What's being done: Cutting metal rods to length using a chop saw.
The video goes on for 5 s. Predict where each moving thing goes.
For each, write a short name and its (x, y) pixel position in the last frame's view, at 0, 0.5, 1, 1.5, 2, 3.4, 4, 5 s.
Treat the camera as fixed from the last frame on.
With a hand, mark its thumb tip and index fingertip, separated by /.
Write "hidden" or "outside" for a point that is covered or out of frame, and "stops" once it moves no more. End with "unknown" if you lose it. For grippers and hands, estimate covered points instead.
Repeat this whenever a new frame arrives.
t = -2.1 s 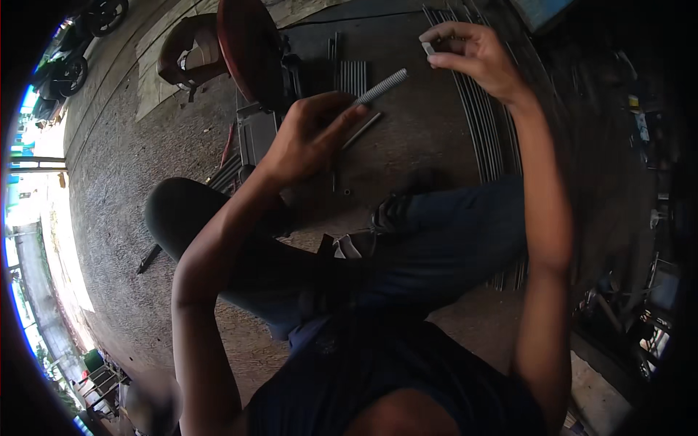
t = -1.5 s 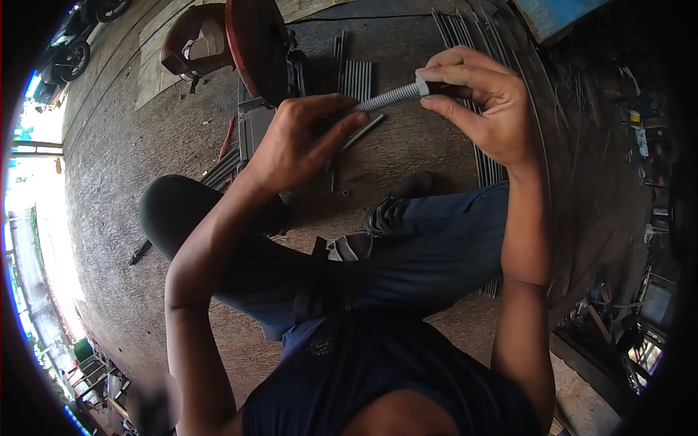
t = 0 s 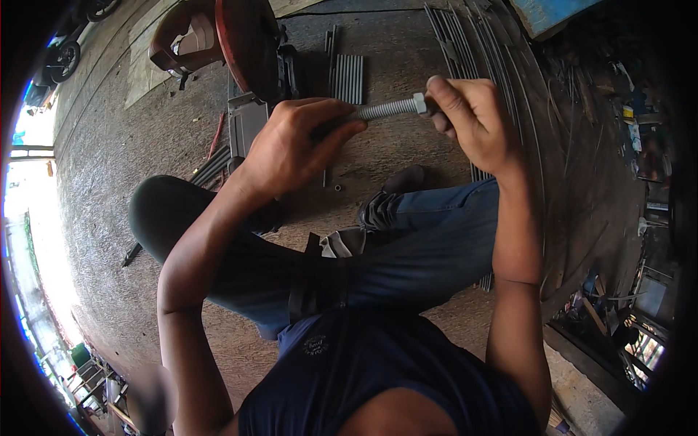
left hand: (357, 129)/(352, 110) (356, 132)/(352, 115) (355, 131)/(351, 113) (355, 130)/(351, 113) (353, 131)/(349, 115) (362, 130)/(356, 119) (359, 133)/(353, 127) (359, 126)/(352, 121)
right hand: (409, 124)/(411, 100) (414, 116)/(414, 103) (400, 136)/(406, 113) (434, 106)/(423, 96) (406, 123)/(398, 97) (407, 118)/(401, 109) (413, 107)/(404, 97) (418, 113)/(416, 96)

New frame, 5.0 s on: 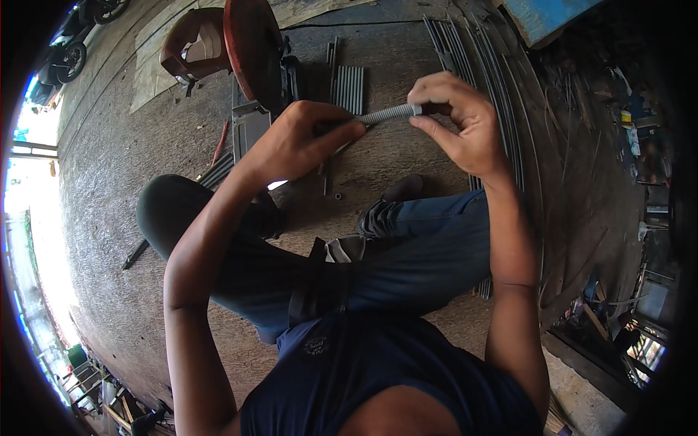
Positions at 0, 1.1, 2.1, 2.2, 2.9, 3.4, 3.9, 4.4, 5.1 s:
short threaded steel rod: (353, 121) (306, 47) (313, 48) (311, 50) (237, 60) (195, 71) (178, 49) (191, 54) (196, 51)
steel hex nut: (417, 110) (447, 103) (443, 104) (405, 134) (313, 211) (296, 226) stops
steel hex nut: (338, 196) (338, 196) (338, 196) (338, 196) (338, 196) (331, 196) (308, 24) (274, 50) hidden
left hand: (358, 133)/(352, 129) (244, 25)/(276, 25) (259, 29)/(294, 28) (256, 29)/(291, 28) (182, 16)/(203, 31) (159, 53)/(182, 51) (128, 26)/(146, 15) (141, 32)/(159, 19) (157, 17)/(182, 26)
right hand: (414, 121)/(411, 105) (415, 104)/(423, 80) (416, 95)/(410, 105) (410, 96)/(406, 105) (350, 155)/(354, 157) (337, 206)/(329, 198) (327, 48)/(329, 24) (285, 70)/(288, 37) (315, 44)/(309, 92)

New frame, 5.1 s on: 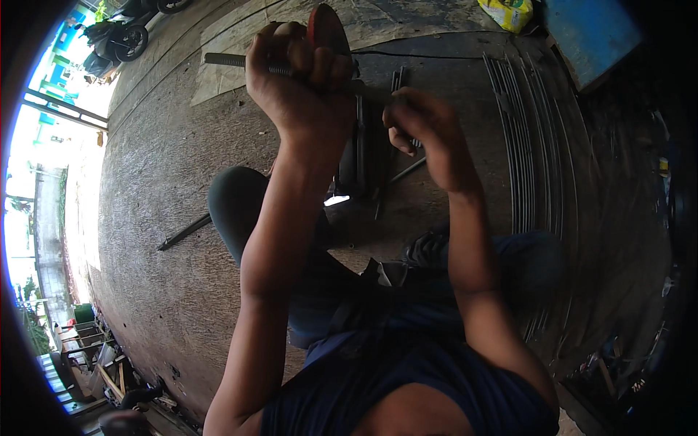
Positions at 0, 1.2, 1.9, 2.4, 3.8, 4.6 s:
steel hex nut: hidden (400, 102) (393, 100) (387, 99) (359, 91) (358, 93)
left hand: (263, 28)/(288, 45) (258, 40)/(279, 40) (259, 39)/(271, 46) (262, 39)/(277, 45) (255, 40)/(273, 55) (255, 39)/(273, 49)
right hand: (407, 89)/(394, 129) (370, 112)/(389, 86) (379, 106)/(386, 110) (370, 121)/(372, 79) (365, 97)/(361, 81) (368, 99)/(370, 86)

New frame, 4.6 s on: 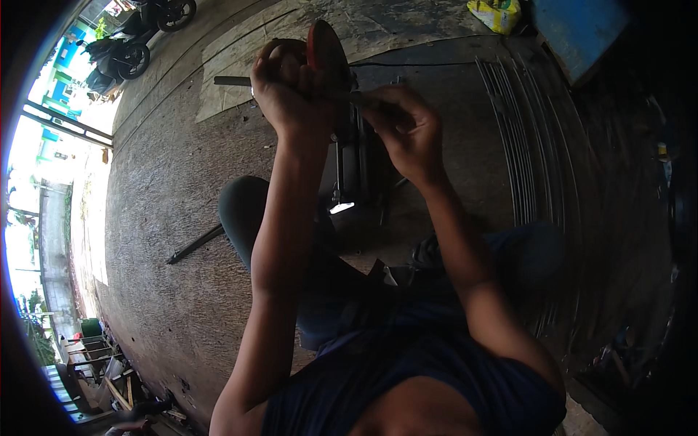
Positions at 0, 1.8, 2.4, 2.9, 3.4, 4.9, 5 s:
short threaded steel rod: (300, 88) (429, 141) (424, 132) stops
steel hex nut: (356, 97) (401, 244) stops
left hand: (262, 55)/(279, 63) (247, 27)/(248, 12) unknown
right hand: (365, 105)/(366, 93) (429, 142)/(430, 139) (424, 136)/(427, 135) (424, 136)/(427, 135) (424, 134)/(428, 135) (413, 182)/(412, 170) (413, 181)/(410, 172)

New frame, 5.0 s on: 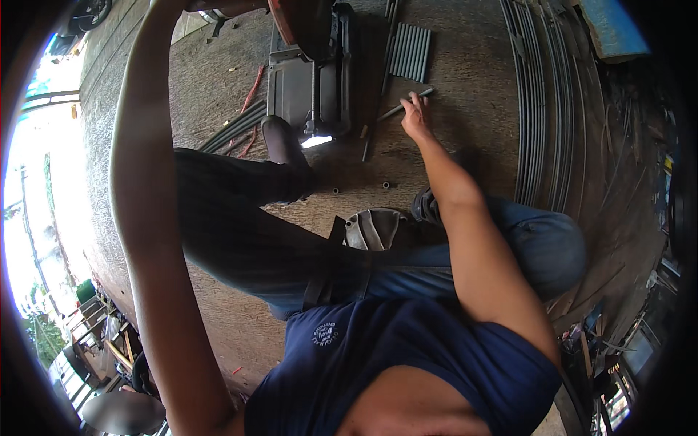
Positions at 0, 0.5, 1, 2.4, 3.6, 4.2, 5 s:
short threaded steel rod: (405, 105) (405, 123) stops
long threaded steel rod: hidden hidden hidden (232, 146) (227, 152) (233, 153) (242, 120)
left hand: outside outside outside (219, 140)/(218, 147) (146, 182)/(136, 167) (157, 175)/(146, 168) (136, 129)/(145, 131)
right hand: (406, 111)/(403, 100) (412, 123)/(411, 119) (410, 127)/(415, 119) (326, 123)/(335, 131) (243, 143)/(241, 140) (232, 151)/(242, 158) (343, 74)/(336, 101)

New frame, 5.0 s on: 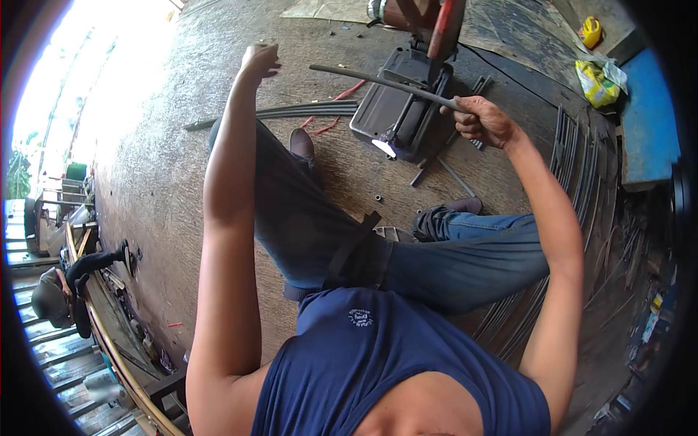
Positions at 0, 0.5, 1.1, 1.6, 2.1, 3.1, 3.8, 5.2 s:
long threaded steel rod: (390, 84) (391, 78) (417, 102) (414, 87) (427, 93) (423, 96) (422, 93) (417, 95)
left hand: (278, 45)/(278, 53) (319, 55)/(333, 45) (370, 77)/(367, 75) (370, 66)/(371, 65) (401, 127)/(394, 120) (397, 128)/(396, 117) (398, 142)/(381, 126) (360, 149)/(357, 160)
right hand: (458, 96)/(444, 110) (452, 108)/(445, 119) (453, 126)/(453, 126) (446, 107)/(447, 111) (456, 108)/(458, 119) (443, 109)/(449, 114) (445, 107)/(457, 118) (439, 107)/(444, 109)

